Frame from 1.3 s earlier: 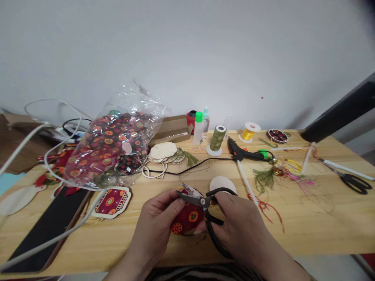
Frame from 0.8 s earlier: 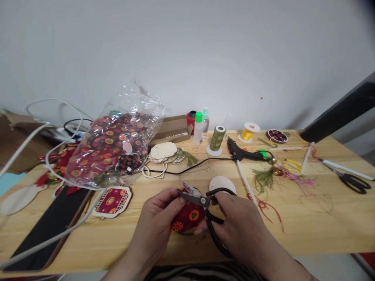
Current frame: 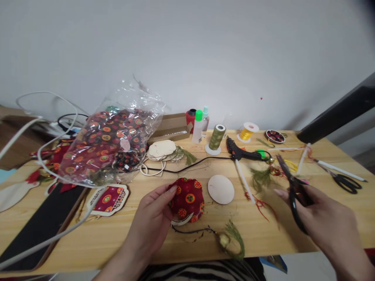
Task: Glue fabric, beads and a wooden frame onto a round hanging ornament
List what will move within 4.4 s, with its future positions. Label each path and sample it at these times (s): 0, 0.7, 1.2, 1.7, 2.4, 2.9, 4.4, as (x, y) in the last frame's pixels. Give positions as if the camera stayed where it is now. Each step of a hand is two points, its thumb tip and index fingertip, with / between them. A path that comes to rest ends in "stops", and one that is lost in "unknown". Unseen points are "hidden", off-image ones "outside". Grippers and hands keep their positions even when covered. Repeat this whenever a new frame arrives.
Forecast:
large black scissors: (292, 186) (308, 196) (308, 196) (302, 196) stops
red patterned fabric circle: (185, 199) (176, 191) (159, 192) (164, 201) (166, 194) (167, 182) (163, 182)
red patterned fabric circle: (198, 209) (198, 209) (198, 209) (198, 209) (189, 203) (201, 177) (199, 190)
round wooden ring frame: (181, 212) (181, 212) (181, 212) (181, 212) (179, 205) (176, 187) (178, 187)
left hand: (181, 188)/(184, 182) (167, 182)/(171, 176) (156, 182)/(156, 174) (162, 190)/(160, 176) (180, 220)/(178, 203) (176, 196)/(176, 182) (190, 187)/(188, 181)
right hand: (280, 187)/(291, 196) (304, 201)/(322, 214) (307, 203)/(331, 215) (296, 175)/(298, 184) (198, 193)/(199, 197) (216, 176)/(214, 179) (208, 191)/(204, 193)

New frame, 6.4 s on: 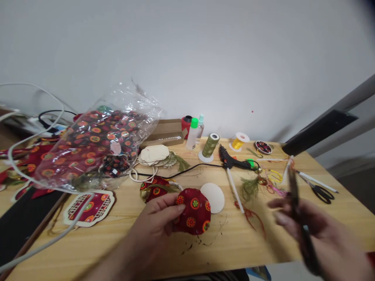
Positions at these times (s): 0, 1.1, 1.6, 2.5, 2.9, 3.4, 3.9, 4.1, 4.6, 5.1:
large black scissors: (296, 211) (214, 211) (208, 207) (208, 207) (209, 208) (210, 209) stops
red patterned fabric circle: (192, 211) (188, 220) (188, 220) (190, 220) (191, 221) (190, 224) (190, 225) stops
left hand: (190, 204)/(197, 195) (192, 197)/(193, 195) (191, 199)/(190, 196) (194, 201)/(195, 197) (196, 201)/(196, 198) (197, 204)/(195, 199) stops
right hand: (279, 214)/(274, 209) (212, 224)/(214, 209) (208, 215)/(211, 208) (206, 215)/(213, 208) (209, 214)/(215, 210) (208, 219)/(212, 206) (207, 220)/(212, 206) (210, 222)/(210, 205) (208, 221)/(212, 208) (206, 222)/(213, 212)

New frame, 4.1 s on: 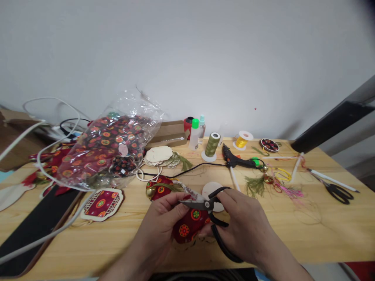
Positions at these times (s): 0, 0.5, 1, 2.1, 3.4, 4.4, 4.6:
right hand: (211, 219)/(211, 202) (209, 218)/(213, 206) (207, 219)/(215, 210) (208, 213)/(222, 216) (204, 215)/(213, 208) (205, 224)/(218, 223) (205, 224)/(219, 225)

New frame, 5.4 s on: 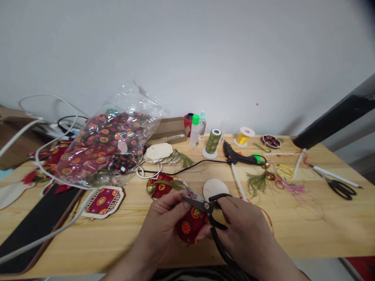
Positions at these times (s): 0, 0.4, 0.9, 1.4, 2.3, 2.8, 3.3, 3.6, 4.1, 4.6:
red patterned fabric circle: (191, 221) (190, 216) (188, 221) (186, 221) (188, 217) stops
left hand: (194, 200)/(193, 198) (193, 201)/(192, 198) (193, 198)/(190, 196) (192, 198)/(184, 193) (192, 199)/(190, 197) stops
right hand: (212, 219)/(218, 217) (211, 217)/(217, 217) (214, 216)/(217, 214) (212, 215)/(214, 209) (211, 213)/(213, 206) (213, 208)/(214, 204) (211, 205)/(215, 198) (211, 204)/(213, 197) (215, 207)/(213, 198) (219, 210)/(215, 207)

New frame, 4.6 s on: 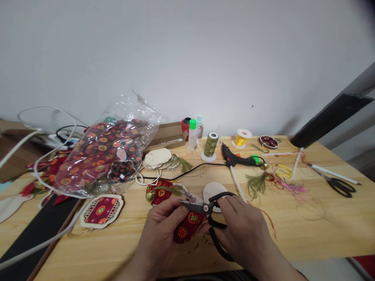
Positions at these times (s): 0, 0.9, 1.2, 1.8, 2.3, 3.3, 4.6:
large black scissors: (208, 210) (222, 199) (222, 198) (219, 197) (221, 193) (205, 208) (205, 206)
red patterned fabric circle: (188, 222) (189, 219) (190, 220) (194, 223) (195, 219) (187, 207) (189, 204)
left hand: (192, 205)/(191, 201) (189, 201)/(186, 198) (189, 205)/(187, 197) (202, 214)/(205, 214) (199, 208)/(201, 203) (189, 197)/(190, 194) (191, 199)/(191, 194)
right hand: (219, 214)/(216, 211) (205, 214)/(214, 209) (203, 211)/(212, 210) (206, 209)/(210, 208) (207, 206)/(211, 204) (199, 217)/(210, 209) (205, 213)/(211, 213)

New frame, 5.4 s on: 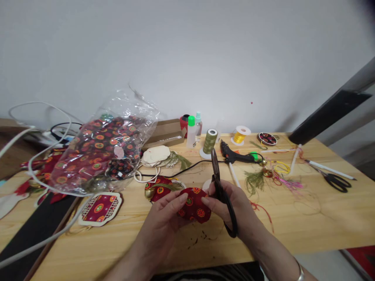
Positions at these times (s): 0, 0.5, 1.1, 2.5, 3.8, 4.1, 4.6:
large black scissors: (218, 186) (216, 192) (207, 194) (209, 204) (208, 207) (208, 207) (214, 199)
red patterned fabric circle: (193, 205) (194, 211) (194, 226) (192, 224) (191, 225) (191, 225) (190, 218)
left hand: (190, 195)/(194, 192) (196, 199)/(199, 199) (199, 206)/(202, 212) (192, 204)/(196, 203) (190, 207)/(194, 203) (190, 208)/(194, 203) (189, 201)/(190, 198)
right hand: (202, 201)/(210, 198) (203, 198)/(206, 196) (204, 204)/(206, 206) (211, 218)/(211, 205) (211, 218)/(213, 209) (213, 215)/(212, 206) (206, 213)/(218, 209)

